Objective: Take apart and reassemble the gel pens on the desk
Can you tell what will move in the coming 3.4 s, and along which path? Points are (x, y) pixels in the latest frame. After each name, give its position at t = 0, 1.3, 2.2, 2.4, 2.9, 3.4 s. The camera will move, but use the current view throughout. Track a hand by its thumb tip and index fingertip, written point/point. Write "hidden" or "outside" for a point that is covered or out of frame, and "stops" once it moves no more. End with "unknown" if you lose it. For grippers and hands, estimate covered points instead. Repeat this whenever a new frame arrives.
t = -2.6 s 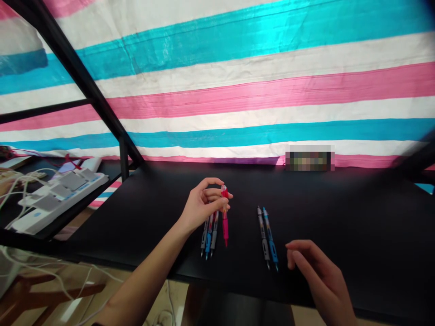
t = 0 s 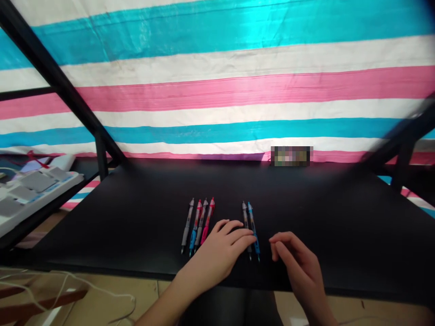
gray gel pen: (247, 228) (252, 241) (246, 246) stops
left hand: (239, 247)/(258, 242) (233, 239)/(242, 239) (213, 245)/(213, 246) stops
right hand: (276, 242)/(270, 246) (269, 242)/(262, 241) (280, 235)/(278, 264) (281, 235)/(280, 268) (277, 239)/(280, 267) (280, 238)/(276, 262)

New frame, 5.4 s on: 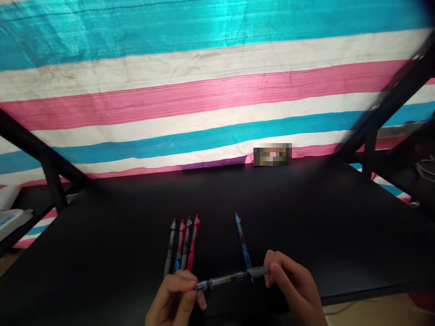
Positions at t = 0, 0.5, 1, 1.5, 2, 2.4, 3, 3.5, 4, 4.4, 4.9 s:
gray gel pen: (231, 278) (234, 278) (232, 275) (230, 273) (233, 272) (229, 269) (232, 274) (228, 279) (227, 279) (225, 278) (222, 272)
right hand: (271, 263)/(272, 291) (271, 268)/(270, 286) (268, 262)/(270, 288) (264, 266)/(262, 271) (274, 268)/(269, 260) (287, 266)/(282, 259) (277, 272)/(273, 269) (262, 286)/(254, 270) (260, 278)/(258, 280) (261, 273)/(257, 277) (260, 278)/(258, 290)

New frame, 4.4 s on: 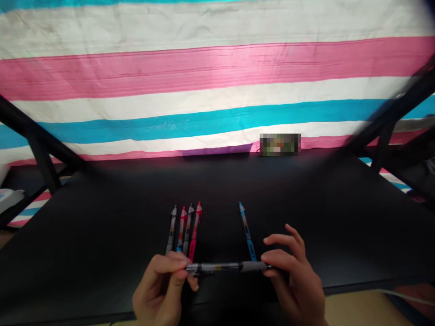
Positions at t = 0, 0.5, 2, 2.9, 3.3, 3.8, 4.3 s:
gray gel pen: (229, 267) (227, 261) (200, 232) stops
blue gel pen: (247, 235) (247, 235) (247, 235) (247, 235) (242, 245) (230, 265) (230, 266)
left hand: (187, 266)/(187, 270) (195, 260)/(181, 246) (203, 207)/(199, 194) (213, 221)/(225, 210) (254, 256)/(262, 257) (199, 264)/(219, 261) (200, 271)/(219, 273)
right hand: (266, 263)/(263, 267) (266, 268)/(263, 279) (275, 238)/(269, 252) (277, 238)/(269, 251) (276, 256)/(266, 258) (262, 261)/(259, 284) (259, 261)/(252, 282)

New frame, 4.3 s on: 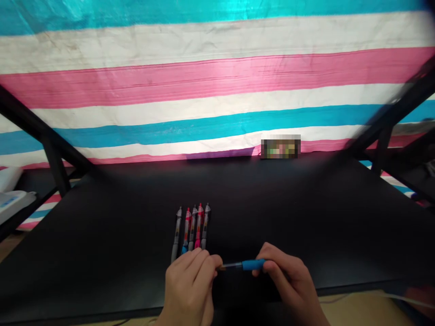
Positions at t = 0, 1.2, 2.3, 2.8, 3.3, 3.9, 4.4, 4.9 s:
left hand: (206, 269)/(224, 271) (210, 280)/(216, 276) (203, 267)/(211, 251) unknown
right hand: (263, 259)/(257, 280) (271, 247)/(267, 275) (257, 260)/(251, 264) (268, 259)/(270, 284) (266, 256)/(267, 280) (265, 259)/(262, 264) (266, 255)/(267, 276) (292, 258)/(291, 255)

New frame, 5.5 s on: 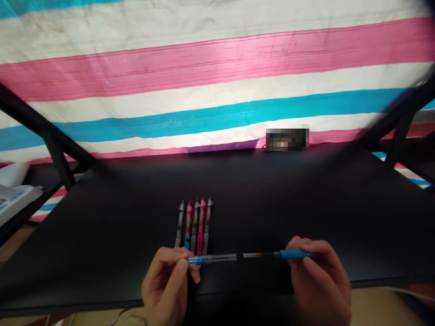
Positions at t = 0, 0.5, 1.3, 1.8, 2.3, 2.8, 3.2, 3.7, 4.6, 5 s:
blue gel pen: (243, 256) (242, 264) (240, 264) (241, 269) (243, 275) (234, 251) (213, 235) (211, 223) (213, 226) (211, 234)
left hand: (186, 257)/(186, 263) (197, 263)/(198, 270) (196, 263)/(197, 267) (199, 264)/(201, 269) (194, 271)/(201, 275) (211, 247)/(193, 231) (205, 215)/(185, 199) (214, 201)/(204, 187) (218, 210)/(213, 194) (216, 213)/(218, 200)
right hand: (305, 256)/(305, 253) (282, 263)/(281, 264) (279, 265)/(273, 253) (278, 270)/(277, 279) (285, 262)/(297, 295) (274, 250)/(273, 287) (277, 242)/(274, 268) (277, 245)/(273, 269) stops

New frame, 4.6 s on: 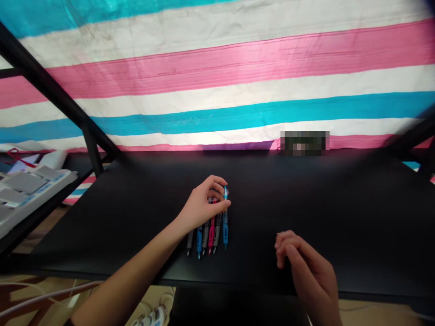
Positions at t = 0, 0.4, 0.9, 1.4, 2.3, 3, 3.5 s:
gray gel pen: (190, 237) (190, 237) (195, 206) (193, 218) (218, 226) (227, 221) (230, 236)
pink-topped gel pen with blue grip: (200, 234) (200, 234) (201, 220) (200, 208) (223, 219) (235, 213) (239, 235)
gray gel pen: (206, 232) (206, 232) (208, 221) (206, 214) (229, 214) (241, 214) (245, 236)
pink gel pen: (212, 228) (212, 228) (213, 220) (212, 215) (234, 222) (246, 229) (250, 235)
gray gel pen: (218, 225) (218, 225) (219, 218) (217, 219) (237, 217) (251, 224) (255, 235)
blue gel pen: (226, 217) (223, 226) (223, 223) (222, 223) (244, 237) (262, 237) (272, 238)
left hand: (232, 203)/(227, 188) (228, 208)/(231, 195) (220, 259)/(226, 225) (229, 255)/(230, 218) (251, 264)/(252, 229) (255, 263)/(261, 229) (231, 259)/(237, 231)
right hand: (289, 243)/(285, 267) (288, 242)/(285, 268) (288, 243)/(284, 266) (289, 244)/(286, 267) (294, 243)/(287, 264) (301, 243)/(295, 261) (315, 259)/(307, 272)

